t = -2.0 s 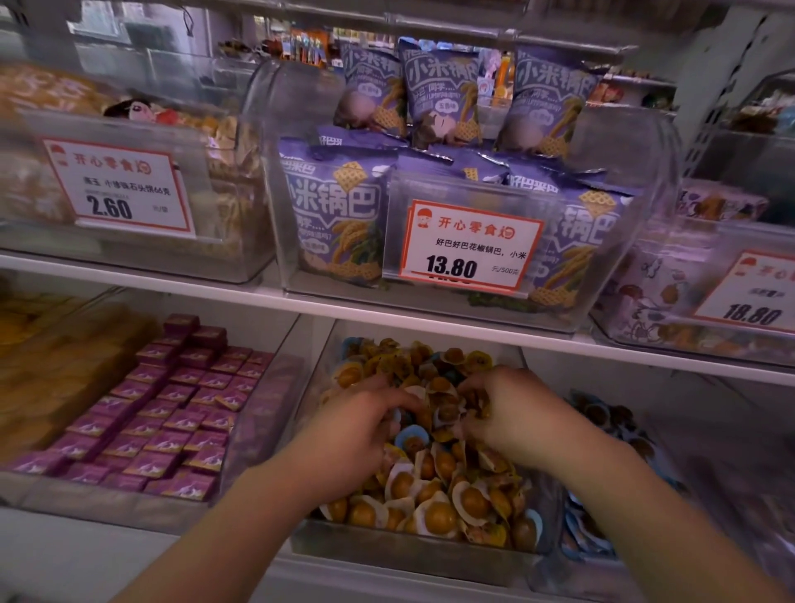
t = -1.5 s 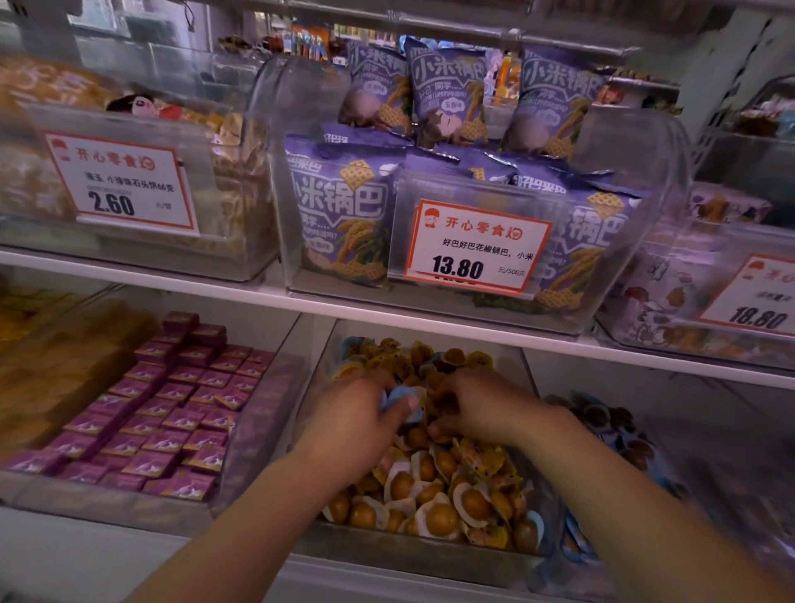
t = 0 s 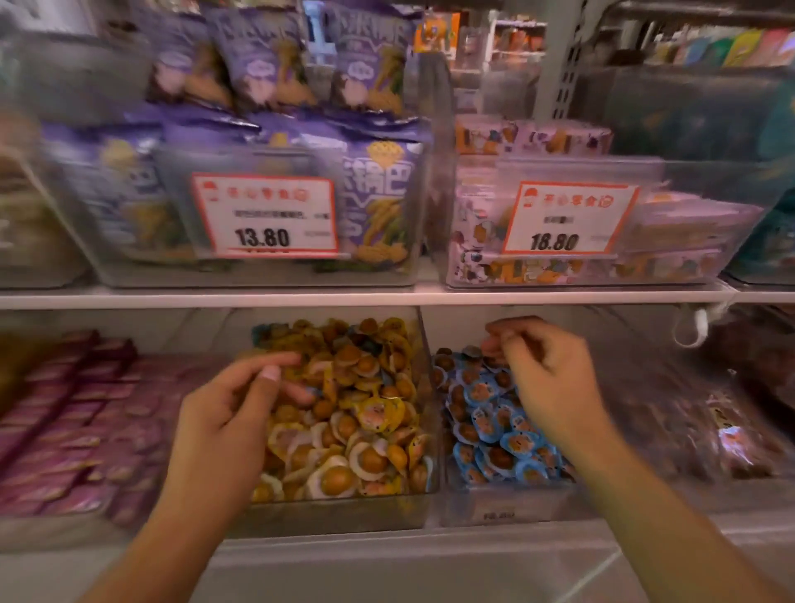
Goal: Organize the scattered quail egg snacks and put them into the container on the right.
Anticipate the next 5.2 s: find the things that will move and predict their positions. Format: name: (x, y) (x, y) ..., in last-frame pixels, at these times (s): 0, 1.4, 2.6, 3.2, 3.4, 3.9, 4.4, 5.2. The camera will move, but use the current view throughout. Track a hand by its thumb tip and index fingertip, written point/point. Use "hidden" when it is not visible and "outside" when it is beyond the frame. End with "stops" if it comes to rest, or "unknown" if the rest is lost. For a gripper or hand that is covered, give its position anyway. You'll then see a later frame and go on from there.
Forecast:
blue quail egg packet: (262, 334) (99, 383) hidden hidden hidden hidden hidden hidden
bunch of blue quail egg packets: hidden hidden (376, 371) (401, 397) (476, 375) hidden hidden hidden
left hand: (273, 367)/(298, 360) (122, 364)/(119, 370) (352, 424)/(345, 376) (409, 411)/(391, 335) (404, 416)/(392, 350) (338, 397)/(357, 383) (303, 432)/(297, 386) (290, 442)/(295, 404)
right hand: (505, 331)/(486, 331) (233, 377)/(253, 320) (354, 374)/(343, 361) (367, 357)/(363, 343) (460, 335)/(445, 342) (466, 320)/(457, 336) (268, 359)/(259, 344) (263, 390)/(262, 359)

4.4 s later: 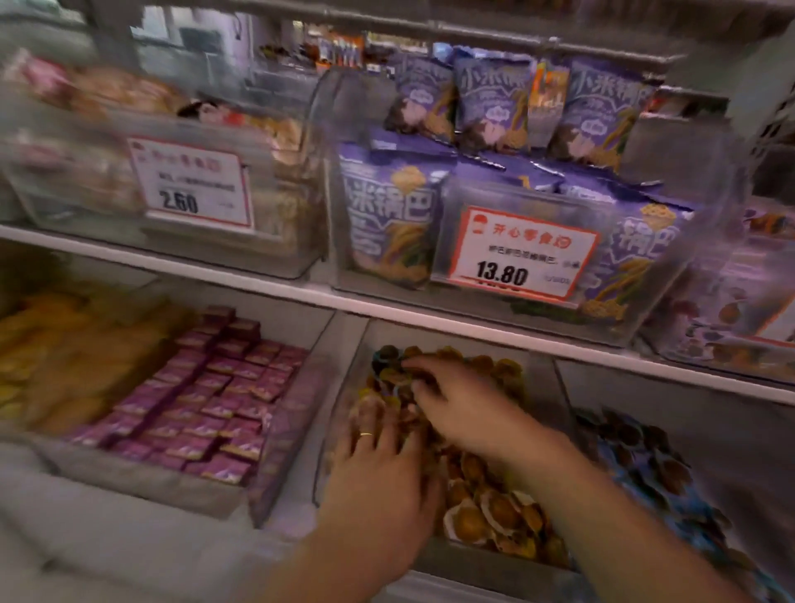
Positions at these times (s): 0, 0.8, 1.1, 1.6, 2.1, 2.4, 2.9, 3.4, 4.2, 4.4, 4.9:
handful of yellow and blue quail egg packets: hidden (386, 374) (384, 386) (427, 347) (478, 426) (466, 426) (442, 430) hidden hidden hidden hidden
bunch of blue quail egg packets: hidden hidden hidden hidden hidden hidden hidden (486, 399) (490, 400) (493, 407) (504, 424)
blue quail egg packet: hidden hidden hidden hidden hidden hidden hidden hidden (447, 475) (452, 474) (465, 473)
left hand: (442, 462)/(427, 410) (425, 468)/(423, 429) (422, 468)/(428, 424) (418, 446)/(428, 410) (491, 479)/(475, 395) (454, 453)/(453, 421) (413, 399)/(416, 411) (405, 385)/(414, 396) (446, 443)/(450, 437) (467, 500)/(448, 454) (493, 493)/(460, 447)
right hand: (409, 378)/(396, 359) (373, 402)/(372, 370) (374, 409)/(369, 391) (406, 361)/(414, 369) (482, 389)/(456, 390) (485, 404)/(467, 384) (431, 458)/(432, 391) (457, 407)/(469, 373) (483, 400)/(479, 372) (488, 403)/(480, 381) (500, 406)/(480, 393)

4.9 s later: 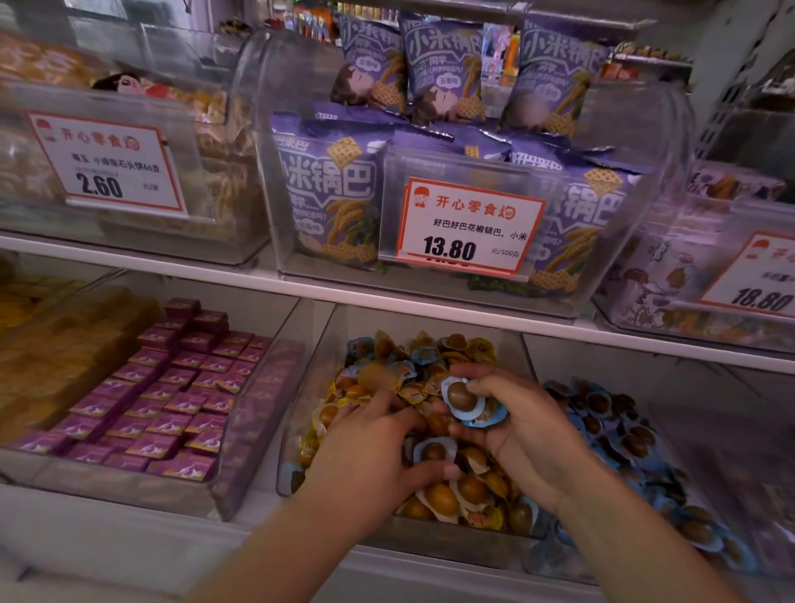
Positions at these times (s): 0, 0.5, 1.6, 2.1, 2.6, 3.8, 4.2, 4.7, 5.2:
bunch of blue quail egg packets: (471, 402) (453, 420) hidden hidden hidden hidden hidden hidden hidden
blue quail egg packet: (434, 453) (422, 392) hidden hidden hidden hidden hidden hidden hidden
bunch of blue quail egg packets: hidden hidden hidden (401, 364) (358, 353) (358, 409) (363, 412) (382, 386) hidden
bunch of blue quail egg packets: hidden hidden hidden hidden hidden hidden hidden (461, 409) (562, 426)
left hand: (459, 471)/(430, 427) (432, 414)/(430, 376) (395, 398)/(412, 382) (397, 442)/(394, 397) (395, 450)/(394, 397) (345, 370)/(381, 380) (349, 372)/(382, 381) (389, 364)/(390, 352) (595, 459)/(559, 351)
right hand: (467, 384)/(447, 373) (450, 366)/(411, 385) (573, 385)/(552, 381) (382, 365)/(389, 364) (339, 361)/(357, 361) (364, 390)/(373, 366) (360, 382)/(368, 378) (454, 378)/(421, 387) (541, 390)/(517, 370)

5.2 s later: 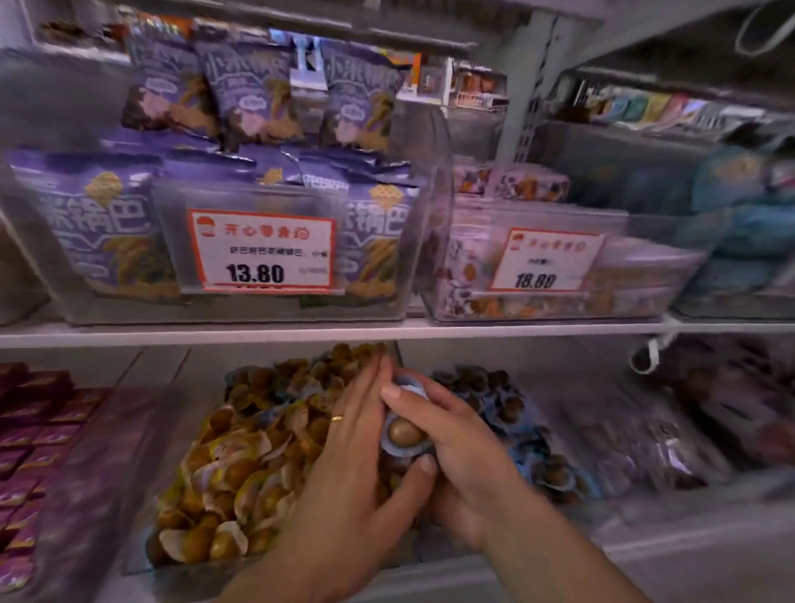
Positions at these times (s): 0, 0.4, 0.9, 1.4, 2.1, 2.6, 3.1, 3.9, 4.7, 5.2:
bunch of blue quail egg packets: (405, 423) (457, 397) hidden hidden hidden hidden hidden hidden hidden hidden
left hand: (430, 448)/(392, 354) (343, 409)/(355, 391) (266, 446)/(282, 418) (274, 478)/(260, 424) (274, 477)/(269, 426) (285, 490)/(265, 407) (259, 442)/(216, 404) (309, 445)/(315, 419) (333, 425)/(329, 405) (318, 462)/(311, 418)
right hand: (382, 393)/(370, 376) (462, 353)/(452, 363) (406, 353)/(384, 346) (217, 409)/(226, 383) (226, 378)/(243, 399) unknown

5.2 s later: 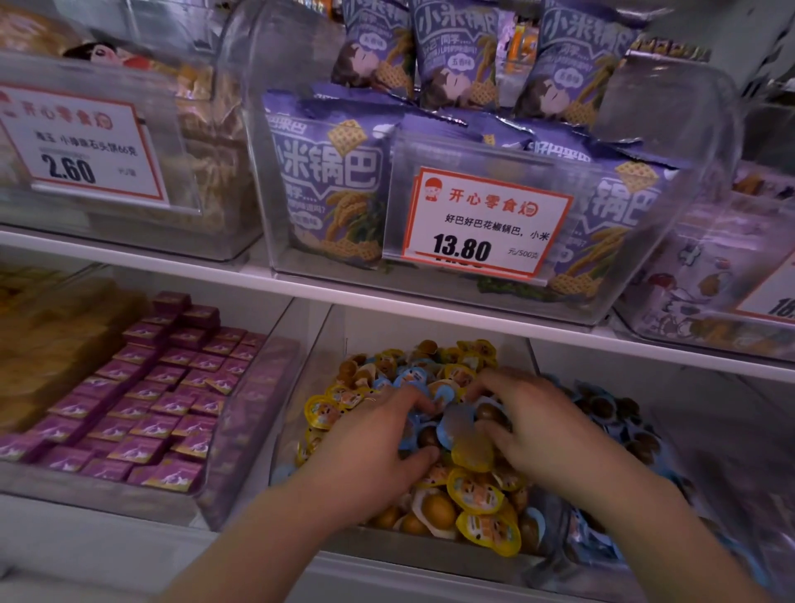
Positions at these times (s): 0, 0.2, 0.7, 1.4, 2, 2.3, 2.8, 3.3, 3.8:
blue quail egg packet: (489, 412) (510, 396) hidden hidden hidden hidden hidden hidden hidden
bunch of blue quail egg packets: (420, 433) (428, 424) (396, 398) (377, 395) (480, 413) (621, 431) hidden hidden hidden
left hand: (441, 451)/(438, 404) (455, 449)/(448, 391) (403, 391)/(415, 379) (390, 371)/(395, 359) (477, 411)/(493, 349) (576, 464)/(570, 382) (478, 407)/(484, 376) (416, 430)/(420, 432) (393, 425)/(398, 419)
right hand: (471, 414)/(460, 389) (493, 388)/(482, 381) (435, 433)/(430, 395) (416, 425)/(422, 405) (471, 385)/(449, 368) (604, 418)/(594, 407) (731, 429)/(713, 431) (466, 428)/(446, 394) (422, 381)/(414, 370)

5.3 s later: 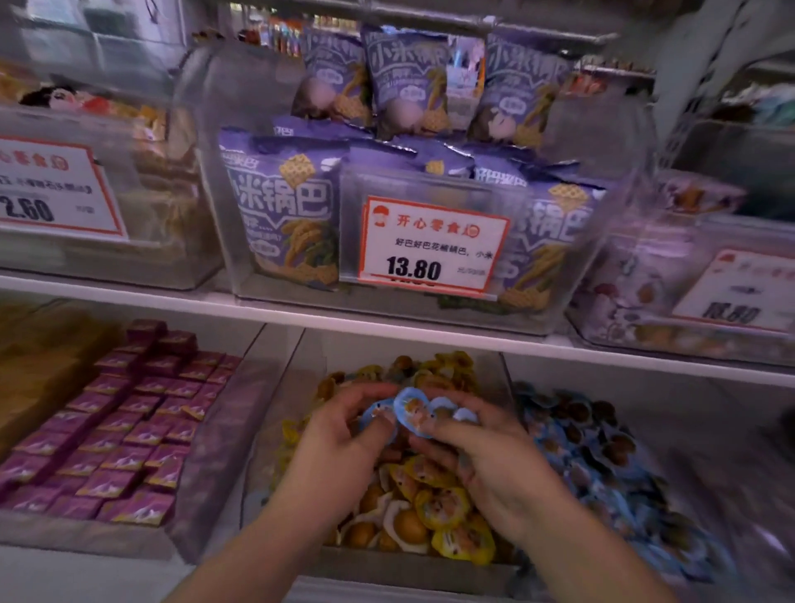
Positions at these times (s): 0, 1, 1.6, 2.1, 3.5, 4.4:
bunch of blue quail egg packets: (416, 413) (573, 430) hidden hidden hidden hidden
bunch of blue quail egg packets: hidden hidden hidden hidden (386, 355) (550, 404)
left hand: (388, 410)/(401, 393) (587, 492)/(596, 378) (359, 427)/(354, 416) (347, 425)/(366, 405) (338, 396)/(348, 389) (516, 482)/(490, 382)
right hand: (414, 424)/(413, 403) (537, 411)/(529, 396) (637, 395)/(617, 387) (443, 424)/(428, 381) (374, 376)/(370, 359) (547, 408)/(535, 391)

